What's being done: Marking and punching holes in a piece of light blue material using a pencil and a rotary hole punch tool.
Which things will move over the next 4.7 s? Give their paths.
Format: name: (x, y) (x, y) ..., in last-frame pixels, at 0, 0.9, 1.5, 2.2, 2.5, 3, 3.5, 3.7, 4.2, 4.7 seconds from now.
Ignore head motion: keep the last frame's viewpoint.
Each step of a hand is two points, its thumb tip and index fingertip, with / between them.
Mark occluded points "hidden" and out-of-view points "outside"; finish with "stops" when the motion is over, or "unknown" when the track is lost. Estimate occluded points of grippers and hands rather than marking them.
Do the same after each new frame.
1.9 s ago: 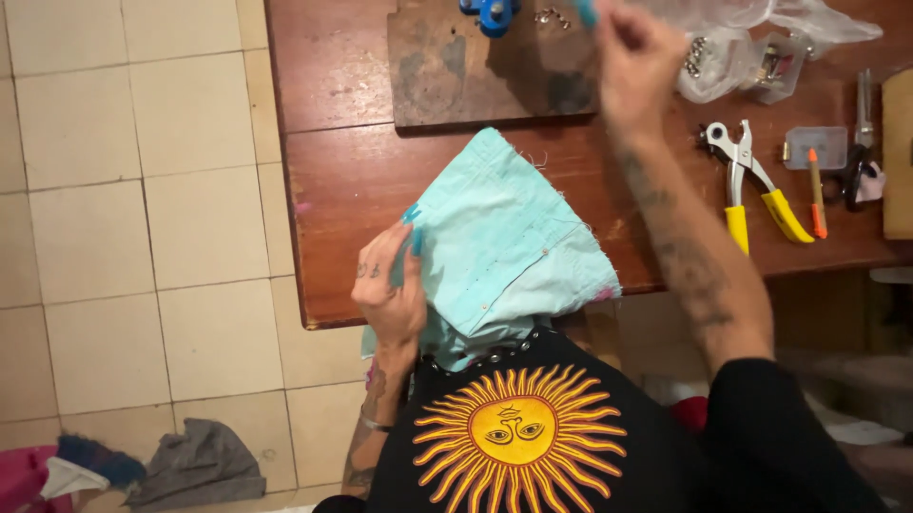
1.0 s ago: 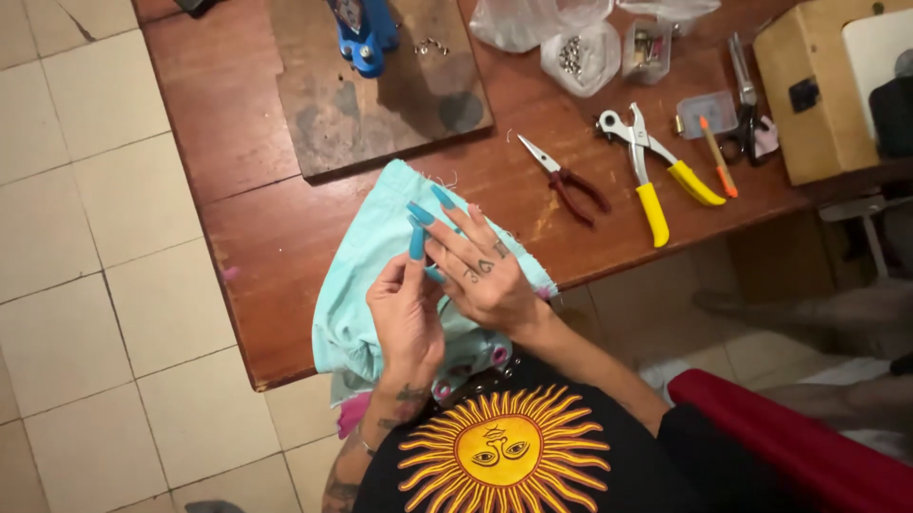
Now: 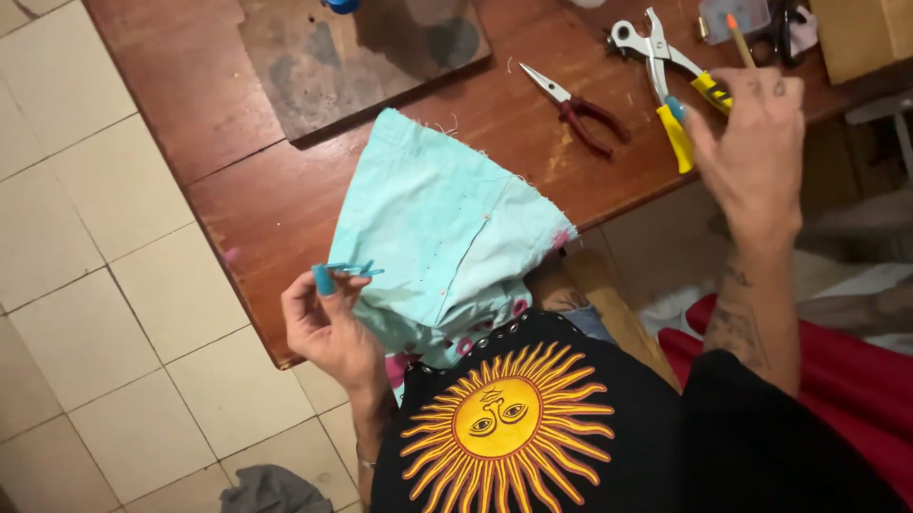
red-handled needle-nose pliers: (571, 107) (571, 107) (571, 107) (571, 107) (571, 107) (571, 107) (566, 117) (573, 132) (556, 250) (545, 234)
left hand: (320, 276)/(323, 273) (327, 280)/(331, 279) (355, 262)/(357, 260) (322, 301)/(324, 295) (314, 310)/(315, 307) (332, 301)/(332, 299) (392, 282)/(387, 274) (422, 279)/(414, 269) (435, 284)/(438, 269) (423, 286)/(434, 277)
right hand: (683, 110)/(716, 78) (678, 106)/(717, 80) (673, 114)/(703, 87) (652, 116)/(687, 111) (672, 101)/(712, 92) (654, 114)/(683, 100) (551, 137)/(592, 130) (553, 144)/(576, 145) (575, 266)/(570, 244) (577, 240)/(581, 225)

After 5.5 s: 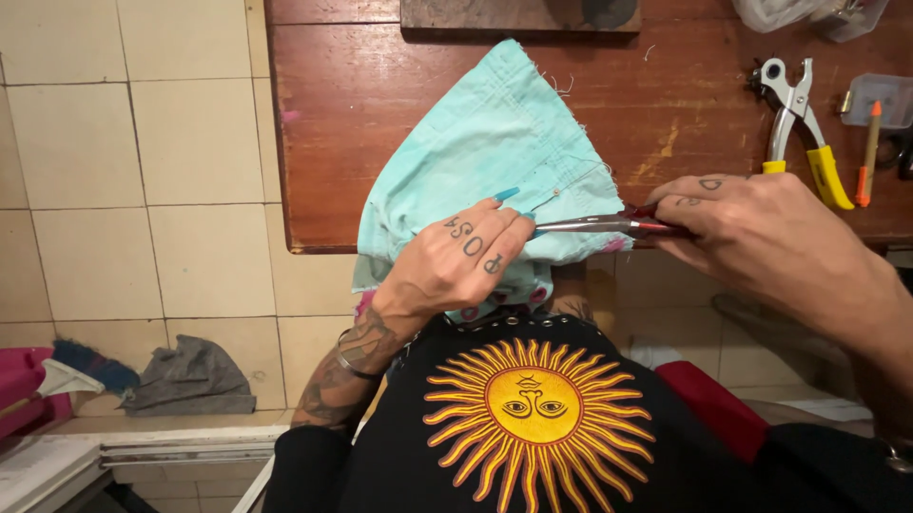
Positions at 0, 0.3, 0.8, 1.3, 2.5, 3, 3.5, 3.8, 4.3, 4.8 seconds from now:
light blue fabric garment: (488, 167) (488, 167) (517, 202) (503, 198) (493, 175) (485, 191) (493, 211) stops
red-handled needle-nose pliers: (628, 224) (633, 235) (694, 158) (648, 176) (651, 185) (649, 189) (658, 194) (698, 166) (605, 126) (605, 112)
left hand: (515, 233)/(529, 221) (526, 230)/(537, 216) (569, 129)/(571, 117) (573, 127)/(569, 121) (544, 184)/(541, 149) (544, 182)/(548, 157) (554, 182)/(557, 174) (547, 170)/(550, 158) (550, 163)/(551, 154) (546, 159)/(551, 146)
right hand: (658, 240)/(669, 226) (660, 249)/(675, 238) (695, 179)/(715, 165) (637, 195)/(651, 171) (630, 197)/(677, 196) (630, 200)/(669, 198) (634, 211)/(652, 205) (695, 182)/(692, 161) (564, 152)/(604, 158) (575, 136)/(605, 146)

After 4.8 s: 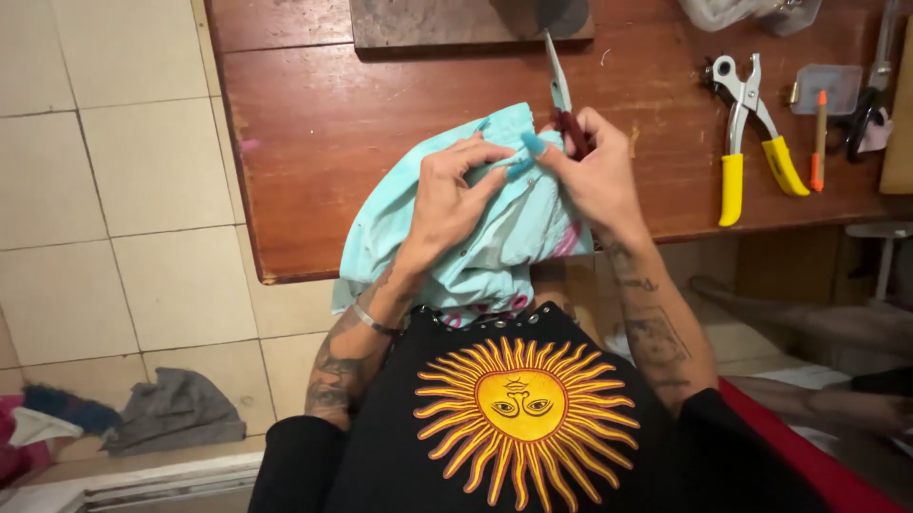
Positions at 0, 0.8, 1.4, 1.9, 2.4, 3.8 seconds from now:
light blue fabric garment: (471, 221) (505, 201) (481, 205) (476, 210) (459, 201) (444, 219)
red-handled needle-nose pliers: (566, 117) (653, 130) (634, 123) stops
left hand: (512, 169)/(516, 156) (519, 149)/(524, 136) (509, 154)/(516, 142) (505, 155)/(511, 143) (511, 153)/(515, 141) (501, 153)/(511, 151)
right hand: (539, 143)/(569, 150) (618, 140)/(664, 158) outside outside (547, 154)/(546, 155) (526, 145)/(537, 160)

